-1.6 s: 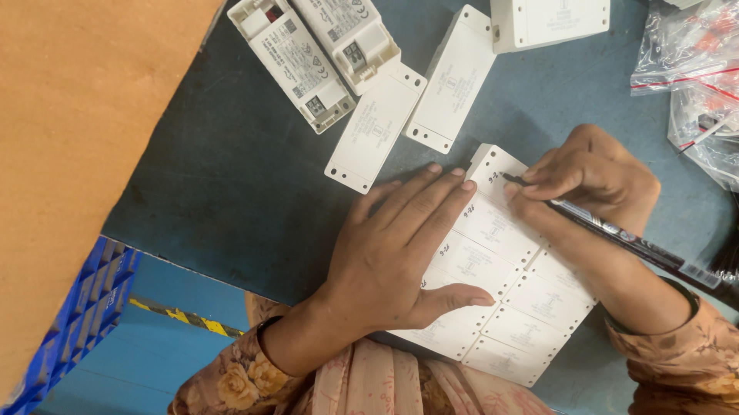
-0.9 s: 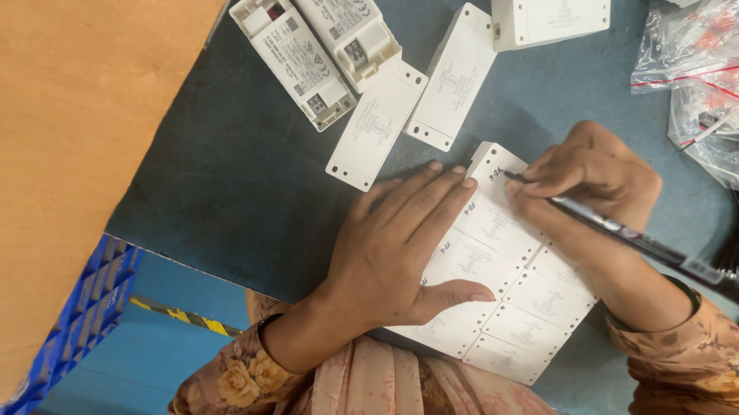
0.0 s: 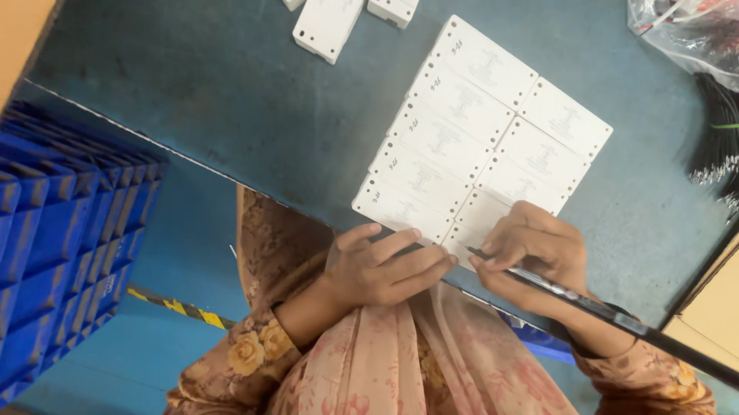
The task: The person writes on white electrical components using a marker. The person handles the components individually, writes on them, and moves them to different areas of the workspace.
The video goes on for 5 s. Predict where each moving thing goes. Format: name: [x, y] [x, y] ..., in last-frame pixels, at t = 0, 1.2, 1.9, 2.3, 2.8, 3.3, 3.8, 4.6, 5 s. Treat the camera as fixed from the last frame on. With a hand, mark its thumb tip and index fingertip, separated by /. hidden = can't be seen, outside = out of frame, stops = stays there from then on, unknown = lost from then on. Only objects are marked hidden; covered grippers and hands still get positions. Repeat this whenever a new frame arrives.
black marker pen: [606, 314] [591, 323] [592, 320] [594, 318] [595, 316] [595, 314] [597, 315] [609, 287] [607, 284]
left hand: [436, 266]/[448, 259] [445, 264]/[449, 257] [444, 263]/[452, 256] [445, 263]/[453, 256] [445, 263]/[456, 255] [446, 263]/[455, 257] [446, 262]/[454, 255] [476, 277]/[468, 203] [474, 274]/[470, 203]
right hand: [477, 261]/[499, 269] [475, 266]/[491, 266] [475, 266]/[493, 267] [478, 263]/[494, 266] [477, 260]/[496, 264] [480, 260]/[498, 263] [480, 259]/[499, 263] [496, 239]/[512, 235] [496, 237]/[512, 234]

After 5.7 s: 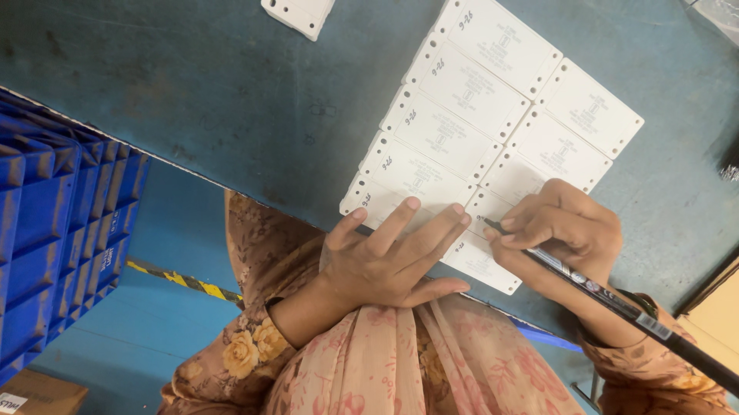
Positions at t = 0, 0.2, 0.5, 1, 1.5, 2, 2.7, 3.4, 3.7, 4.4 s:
black marker pen: [612, 302] [612, 303] [613, 302] [615, 296] [614, 296] [645, 247] [641, 251] [638, 247] stops
left hand: [465, 286]/[463, 212] [466, 287]/[464, 212] [466, 287]/[464, 213] [464, 285]/[465, 212] [465, 285]/[464, 212] [499, 290]/[480, 188] [498, 248]/[481, 174] stops
right hand: [495, 243]/[515, 247] [493, 241]/[513, 244] [496, 236]/[517, 243] [502, 239]/[524, 244] [500, 236]/[521, 242] [529, 203]/[549, 203] [517, 199]/[538, 197] stops

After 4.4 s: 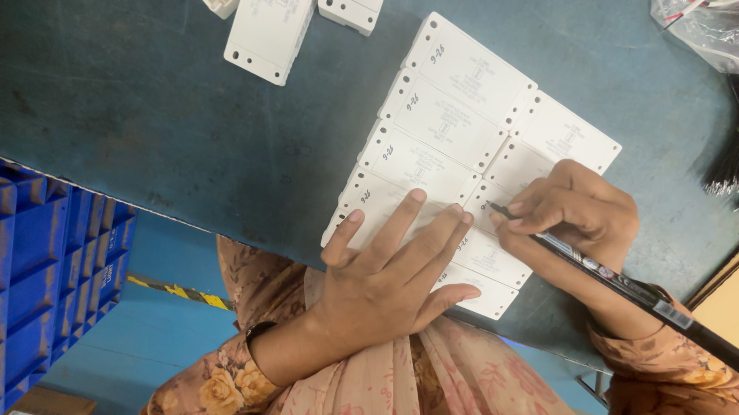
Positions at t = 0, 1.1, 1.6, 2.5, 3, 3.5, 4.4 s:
black marker pen: [620, 282] [631, 262] [641, 239] [633, 235] [640, 233] stops
left hand: [479, 291]/[461, 216] [483, 302]/[462, 216] [511, 253]/[486, 174] stops
right hand: [504, 231]/[523, 230] [522, 224]/[542, 227] [526, 200]/[543, 194] [524, 198]/[541, 193] [530, 199]/[545, 195] [529, 194]/[545, 190] [531, 191]/[548, 187]

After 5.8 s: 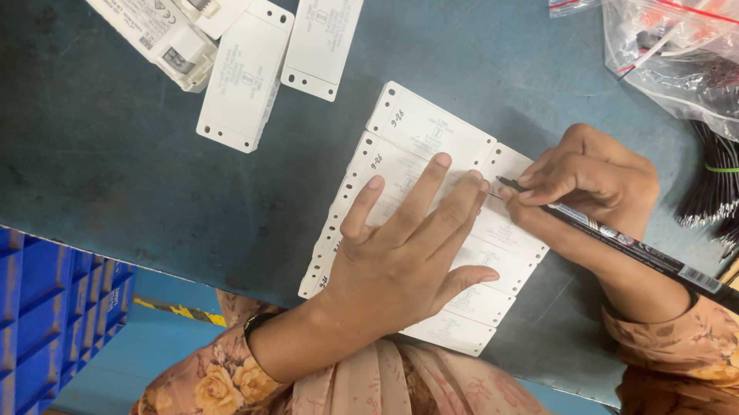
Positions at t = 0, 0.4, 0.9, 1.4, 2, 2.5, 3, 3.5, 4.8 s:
black marker pen: [621, 240] [621, 237] [617, 243] [620, 239] [620, 238] [621, 235] [622, 238] [707, 268] hidden
set of three white LED drivers: [335, 248] [335, 248] [335, 248] [335, 248] [335, 248] [335, 248] [335, 248] [335, 248] [335, 317]
left hand: [500, 271]/[476, 184] [500, 273]/[475, 185] [498, 274]/[475, 187] [498, 275]/[474, 186] [498, 277]/[474, 187] [498, 273]/[473, 185] [497, 275]/[472, 190] [444, 312]/[429, 221] [343, 365]/[367, 294]
right hand: [511, 201]/[529, 200] [516, 204]/[534, 202] [513, 207]/[531, 206] [516, 201]/[534, 201] [517, 203]/[535, 202] [516, 192]/[537, 196] [520, 195]/[539, 199] outside/[661, 228] outside

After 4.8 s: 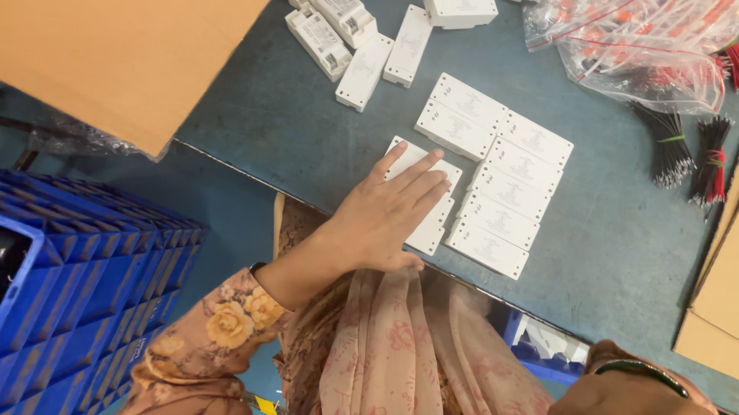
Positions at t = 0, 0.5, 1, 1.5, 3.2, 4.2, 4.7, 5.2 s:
black marker pen: hidden hidden hidden hidden [646, 216] [640, 203] [637, 204] [610, 202]
set of three white LED drivers: [418, 198] [419, 193] [408, 125] hidden hidden hidden hidden hidden
left hand: [417, 267]/[442, 182] [406, 241]/[461, 171] [423, 204]/[435, 92] [386, 118]/outside [342, 53]/outside unknown
right hand: outside/[670, 371] outside/[670, 367] [723, 396]/[666, 348] outside/[693, 327] [623, 153]/[621, 162] [614, 147]/[610, 154] [612, 147]/[608, 153] [571, 156]/[570, 155]

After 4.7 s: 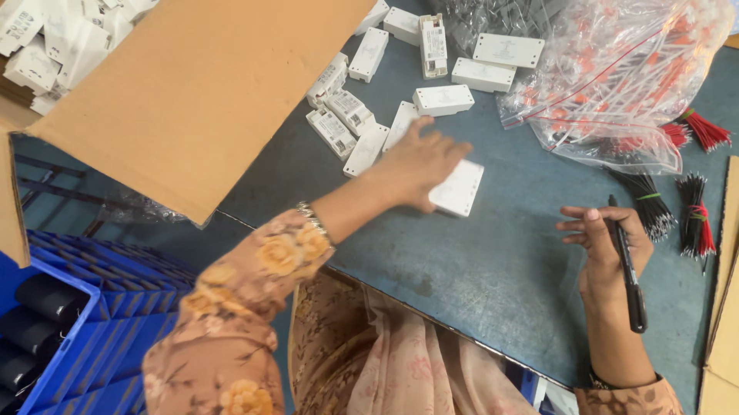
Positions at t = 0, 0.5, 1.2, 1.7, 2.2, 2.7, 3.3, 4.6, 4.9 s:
black marker pen: [626, 265] [599, 264] [565, 271] [565, 280] [565, 277] [532, 289] [520, 298] [547, 251] [578, 262]
white rectangular LED driver: [366, 150] [366, 150] [447, 231] [458, 244] [458, 244] [458, 244] [501, 224] [466, 207] [466, 207]
white rectangular LED driver: [443, 99] [443, 99] [443, 99] [443, 99] [443, 99] [443, 99] [443, 99] [443, 99] [462, 114]
white LED driver with printed label: [330, 131] [330, 131] [380, 182] [415, 219] [422, 217] [387, 204] [391, 224] [413, 262] [413, 262]
white LED driver with printed label: [350, 112] [350, 112] [428, 185] [422, 189] [431, 193] [397, 182] [410, 200] [441, 245] [441, 245]
left hand: [429, 205]/[466, 138] [301, 87]/outside [450, 217]/[450, 183] [412, 230]/[435, 180] [400, 221]/[433, 177] [391, 231]/[387, 165] [405, 250]/[409, 184] [454, 175]/[465, 147] [466, 129]/[472, 97]
right hand: [591, 211]/[590, 216] [555, 220]/[555, 219] [523, 235]/[534, 228] [520, 242]/[531, 236] [521, 241]/[531, 236] [486, 260]/[504, 246] [492, 264]/[501, 251] [508, 207]/[520, 200] [546, 213]/[560, 212]

